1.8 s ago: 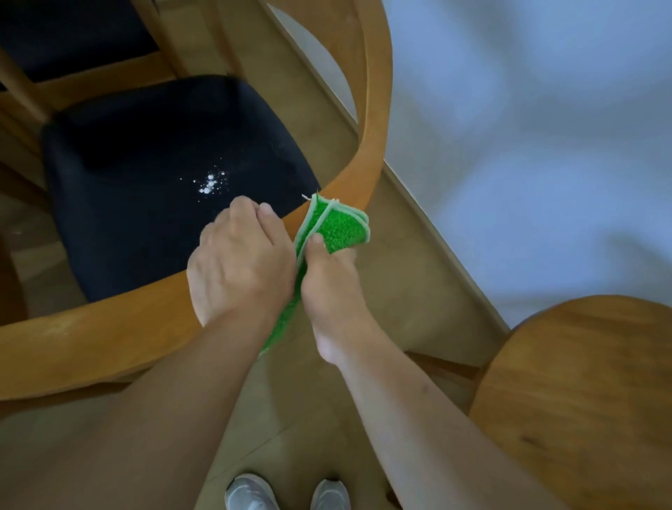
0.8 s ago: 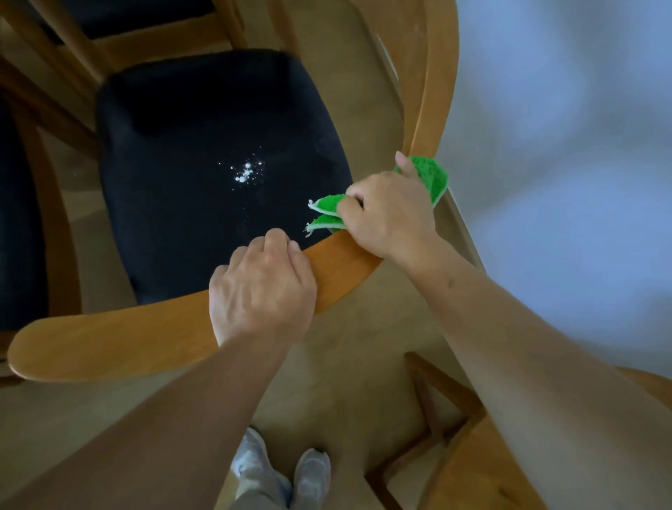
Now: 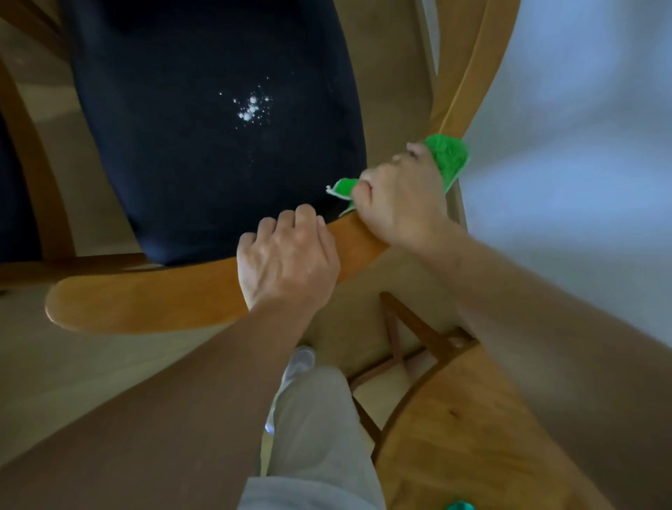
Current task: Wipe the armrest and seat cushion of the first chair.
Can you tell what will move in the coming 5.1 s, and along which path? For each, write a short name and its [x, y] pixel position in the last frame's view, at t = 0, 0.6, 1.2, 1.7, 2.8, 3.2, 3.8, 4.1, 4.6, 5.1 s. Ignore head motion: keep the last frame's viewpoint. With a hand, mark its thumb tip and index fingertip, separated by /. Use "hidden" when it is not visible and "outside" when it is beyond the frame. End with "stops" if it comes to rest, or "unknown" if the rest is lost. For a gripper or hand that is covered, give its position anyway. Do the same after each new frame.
green cleaning cloth with white trim: [412, 171] [449, 96] [467, 66] [431, 130] hidden hidden [498, 64] outside outside outside
left hand: [313, 216]/[306, 235] [310, 216]/[306, 240] [311, 215]/[309, 243] [375, 168]/[383, 191] [430, 77]/[424, 94] [433, 75]/[443, 101] [444, 70]/[442, 98] [443, 72]/[447, 100] [365, 113]/[379, 108] [353, 84]/[372, 81]
right hand: [360, 178]/[371, 206] [414, 122]/[427, 133] [419, 100]/[429, 108] [411, 149]/[483, 118] unknown

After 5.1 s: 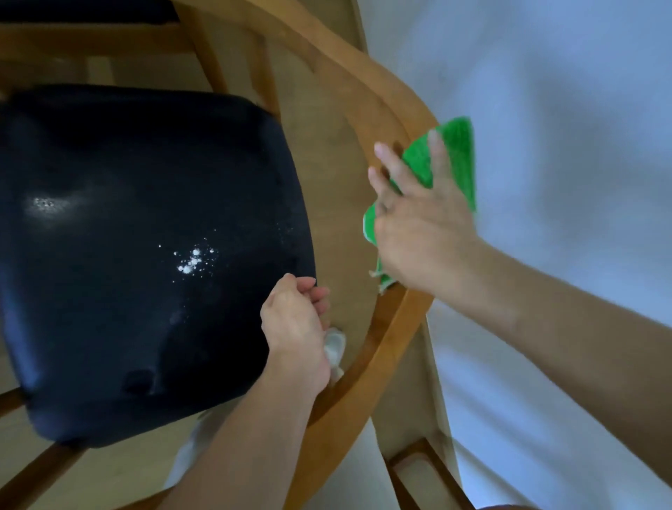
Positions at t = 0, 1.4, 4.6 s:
green cleaning cloth with white trim: [428, 184] [409, 159] [299, 49]
left hand: [292, 281]/[314, 276] [348, 198]/[369, 189] [470, 106]/[398, 61]
right hand: [380, 239]/[371, 208] [449, 108]/[410, 143] [302, 69]/[315, 36]

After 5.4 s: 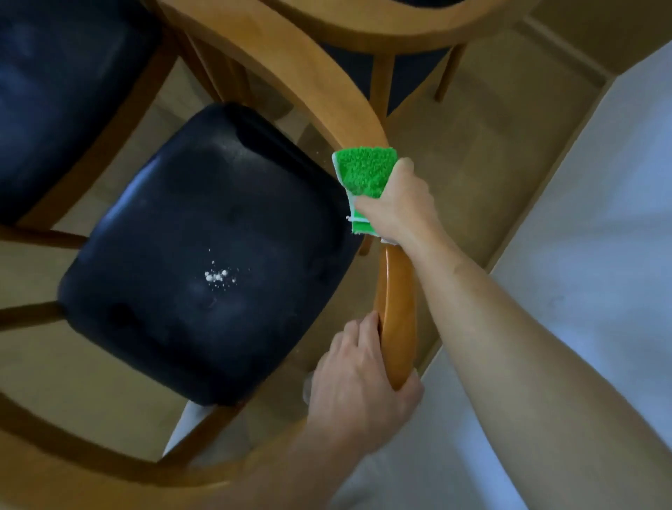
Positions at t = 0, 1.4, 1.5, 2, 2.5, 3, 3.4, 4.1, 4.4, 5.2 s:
green cleaning cloth with white trim: [368, 187] [366, 172] [356, 153] [361, 142] [308, 83] [341, 130] [284, 68] [313, 94] [286, 69] [221, 28]
left hand: [428, 369]/[384, 303] [399, 230]/[390, 230] [397, 236]/[390, 230] [397, 194]/[386, 210] [288, 221]/[240, 167] [288, 224]/[241, 170] [288, 225]/[240, 172] [289, 226]/[239, 172] [289, 226]/[239, 172] [287, 237]/[239, 181]
right hand: [352, 192]/[388, 175] [337, 164]/[371, 169] [331, 140]/[362, 144] [359, 110]/[349, 131] [281, 51]/[306, 51] [313, 125]/[347, 102] [251, 61]/[284, 10] [283, 109]/[314, 63] [258, 79]/[291, 34] [193, 59]/outside

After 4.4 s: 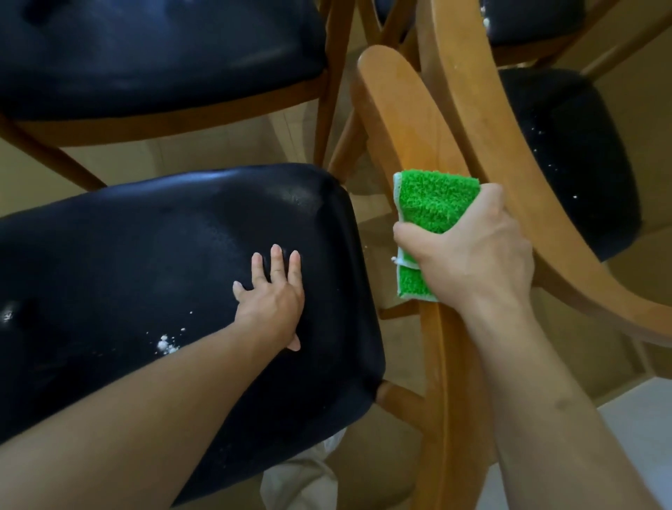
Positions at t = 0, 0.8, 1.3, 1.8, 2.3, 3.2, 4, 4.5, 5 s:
green cleaning cloth with white trim: [433, 229] [398, 143] [415, 157] [426, 191] [383, 94] [384, 91] [399, 121] [423, 161] [395, 128]
left hand: [297, 344]/[290, 252] [286, 352]/[282, 261] [287, 353]/[283, 262] [277, 341]/[280, 261] [274, 339]/[280, 261] [286, 347]/[282, 260] [287, 351]/[282, 260] [287, 351]/[280, 260] [276, 342]/[280, 260]
right hand: [396, 219]/[462, 201] [343, 147]/[430, 56] [365, 180]/[382, 86] [377, 223]/[429, 128] [342, 117]/[350, 26] [347, 127]/[338, 37] [342, 135]/[393, 26] [357, 205]/[398, 110] [346, 141]/[379, 36]

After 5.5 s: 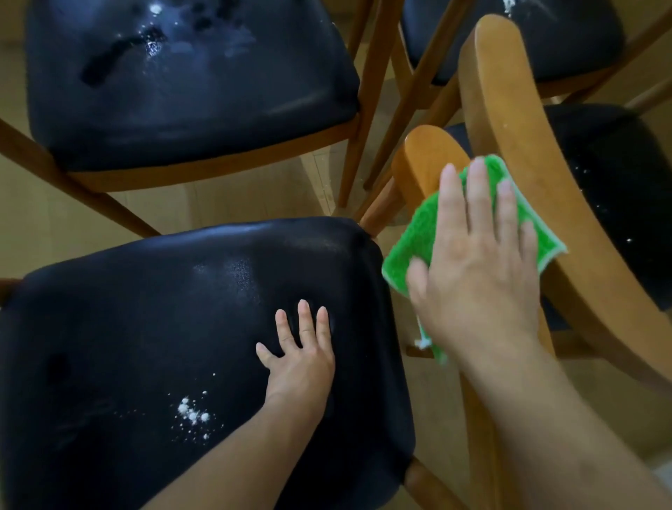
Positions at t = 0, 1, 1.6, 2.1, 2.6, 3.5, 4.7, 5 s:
green cleaning cloth with white trim: [472, 240] [409, 194] [269, 309] [237, 300] [200, 349] [206, 361] [236, 314] [222, 441]
left hand: [302, 390]/[311, 309] [330, 361]/[308, 297] [258, 301]/[260, 309] [145, 316]/[146, 303] [112, 357]/[102, 292] [144, 366]/[110, 293] stops
right hand: [412, 268]/[455, 169] [351, 195]/[385, 137] [285, 280]/[280, 284] [211, 282]/[262, 248] [139, 360]/[180, 310] [171, 376]/[211, 308] [193, 326]/[216, 280] [176, 494]/[188, 422]

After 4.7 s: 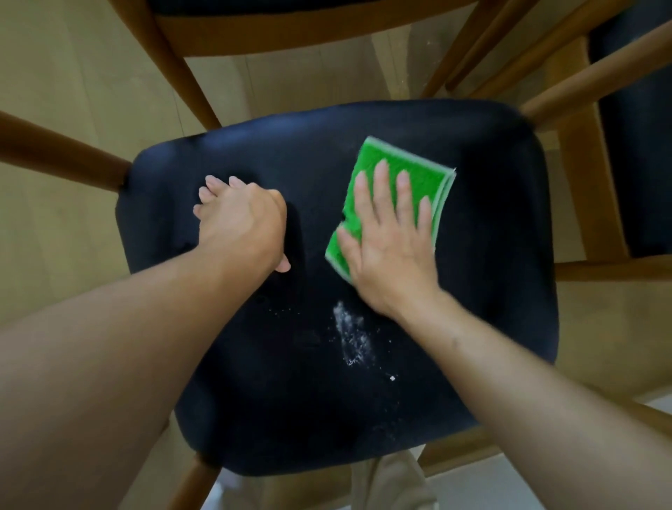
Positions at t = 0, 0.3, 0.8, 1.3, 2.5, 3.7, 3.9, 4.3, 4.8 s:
green cleaning cloth with white trim: [391, 216] [371, 346] [363, 228] [362, 250] [284, 369] [190, 189] [180, 202] [210, 326] [196, 271]
left hand: [285, 271]/[229, 181] [283, 269]/[232, 186] [282, 266]/[240, 188] [276, 245]/[218, 170] [38, 285]/[8, 178] outside outside outside outside
right hand: [342, 226]/[362, 174] [331, 390]/[332, 326] [307, 245]/[336, 195] [315, 276]/[326, 219] [239, 412]/[246, 351] [123, 208]/[144, 150] [117, 238]/[137, 181] [177, 380]/[158, 323] [142, 318]/[149, 250]

